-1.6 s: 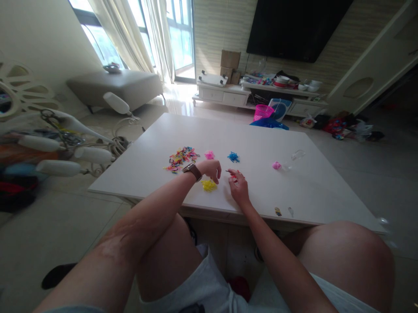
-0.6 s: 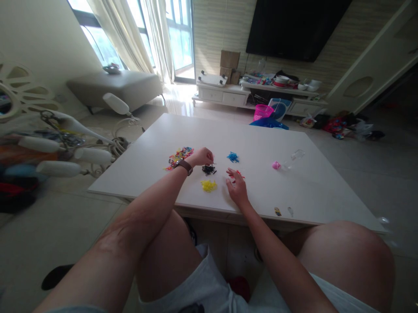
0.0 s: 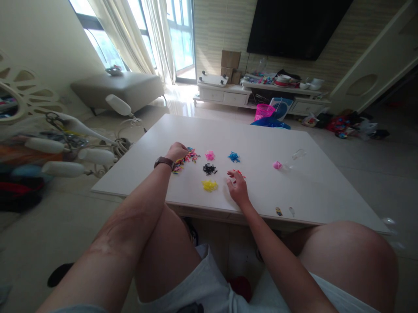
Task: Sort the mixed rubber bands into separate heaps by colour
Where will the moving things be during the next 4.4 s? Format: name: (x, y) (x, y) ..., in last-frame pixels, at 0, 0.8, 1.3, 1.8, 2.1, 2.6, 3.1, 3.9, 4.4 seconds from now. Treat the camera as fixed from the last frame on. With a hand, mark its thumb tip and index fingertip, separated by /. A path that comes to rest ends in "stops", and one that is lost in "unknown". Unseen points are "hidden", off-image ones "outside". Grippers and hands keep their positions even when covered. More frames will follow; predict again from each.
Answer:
left hand: (189, 155)/(188, 154) (187, 163)/(189, 160) (191, 161)/(192, 159) (194, 164)/(192, 161) (193, 164)/(192, 161) (192, 164)/(192, 161) (193, 162)/(192, 160) (193, 163)/(196, 162) (197, 168)/(196, 167)

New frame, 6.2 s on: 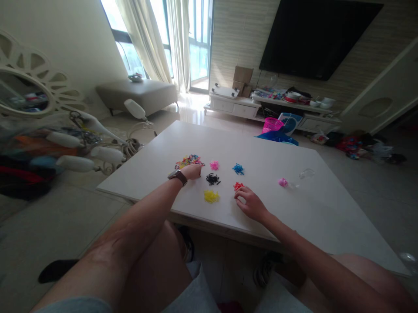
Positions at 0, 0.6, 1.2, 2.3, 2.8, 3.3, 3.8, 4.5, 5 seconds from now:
black rubber band: hidden hidden hidden (246, 198) (254, 195) (257, 199) (254, 205) (251, 202) (217, 173)
pinkish-red rubber band: hidden hidden hidden (246, 198) (249, 201) (251, 204) (254, 207) (251, 203) (253, 201)
left hand: (198, 178)/(198, 179) (197, 176)/(197, 176) (205, 188)/(207, 189) (252, 204)/(246, 200) (256, 206)/(252, 202) (258, 209)/(259, 198) (260, 214)/(256, 203) (259, 202)/(254, 202) (217, 175)/(215, 175)
right hand: (237, 200)/(234, 202) (243, 211)/(242, 213) (255, 216)/(253, 219) (253, 206)/(243, 202) (259, 200)/(257, 203) (261, 203)/(258, 205) (256, 208)/(254, 209) (256, 205)/(254, 208) (259, 202)/(257, 204)

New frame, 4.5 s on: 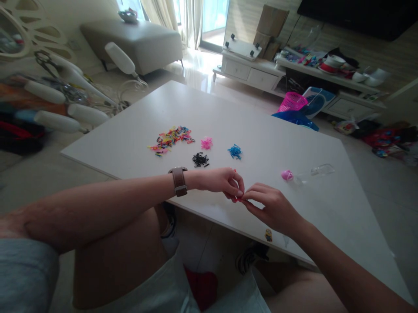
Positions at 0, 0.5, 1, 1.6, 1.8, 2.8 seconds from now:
black rubber band: (238, 197) (207, 153) hidden hidden hidden hidden
pinkish-red rubber band: (238, 199) (241, 197) (245, 191) stops
left hand: (248, 200)/(242, 198) (205, 155)/(204, 156) (212, 156)/(213, 157) (244, 192)/(242, 191) (245, 194)/(242, 195) (243, 189)/(243, 187)
right hand: (244, 202)/(240, 204) (248, 199)/(245, 202) (252, 193)/(248, 196) (252, 191)/(248, 193) (252, 192)/(246, 191) (253, 191)/(250, 193)

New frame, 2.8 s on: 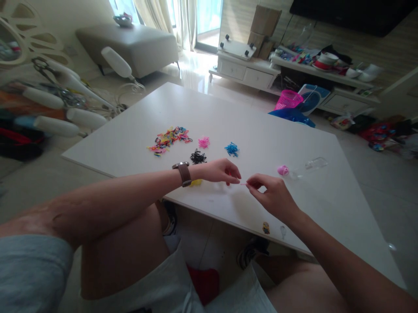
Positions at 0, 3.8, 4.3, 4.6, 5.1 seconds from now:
right hand: (249, 185)/(247, 188) (236, 195)/(237, 200) (236, 195)/(238, 201) (236, 196)/(236, 201) (237, 204)/(236, 209)

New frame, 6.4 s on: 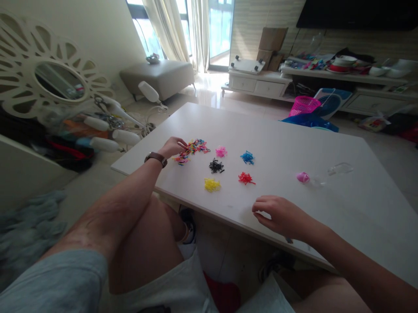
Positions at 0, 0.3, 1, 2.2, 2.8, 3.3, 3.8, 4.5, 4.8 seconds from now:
left hand: (188, 153)/(187, 148) (189, 152)/(188, 149) (193, 152)/(190, 150) (187, 155)/(184, 152) (186, 155)/(185, 153) (186, 151)/(183, 150) (191, 156)/(189, 154) (192, 157)/(191, 156) (199, 156)/(197, 155)

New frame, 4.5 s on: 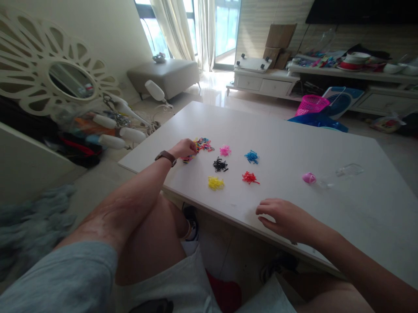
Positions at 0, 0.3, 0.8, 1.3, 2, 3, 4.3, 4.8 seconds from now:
red rubber band: hidden hidden (237, 176) (250, 192) (250, 194) (257, 189) stops
yellow rubber band: hidden hidden hidden hidden (250, 194) (255, 190) (251, 190) (245, 180)
black rubber band: hidden hidden hidden (249, 191) (249, 193) (221, 162) hidden hidden
left hand: (196, 155)/(196, 155) (203, 155)/(202, 153) (236, 179)/(235, 176) (251, 198)/(248, 195) (251, 201)/(246, 193) (221, 161)/(221, 160) (251, 192)/(251, 188) (244, 180)/(243, 181)
right hand: (262, 218)/(260, 222) (262, 218)/(260, 223) (254, 197)/(253, 198) (251, 195)/(249, 194) (255, 195)/(256, 199) (262, 193)/(260, 194) (259, 194)/(257, 196) (259, 195)/(256, 195)

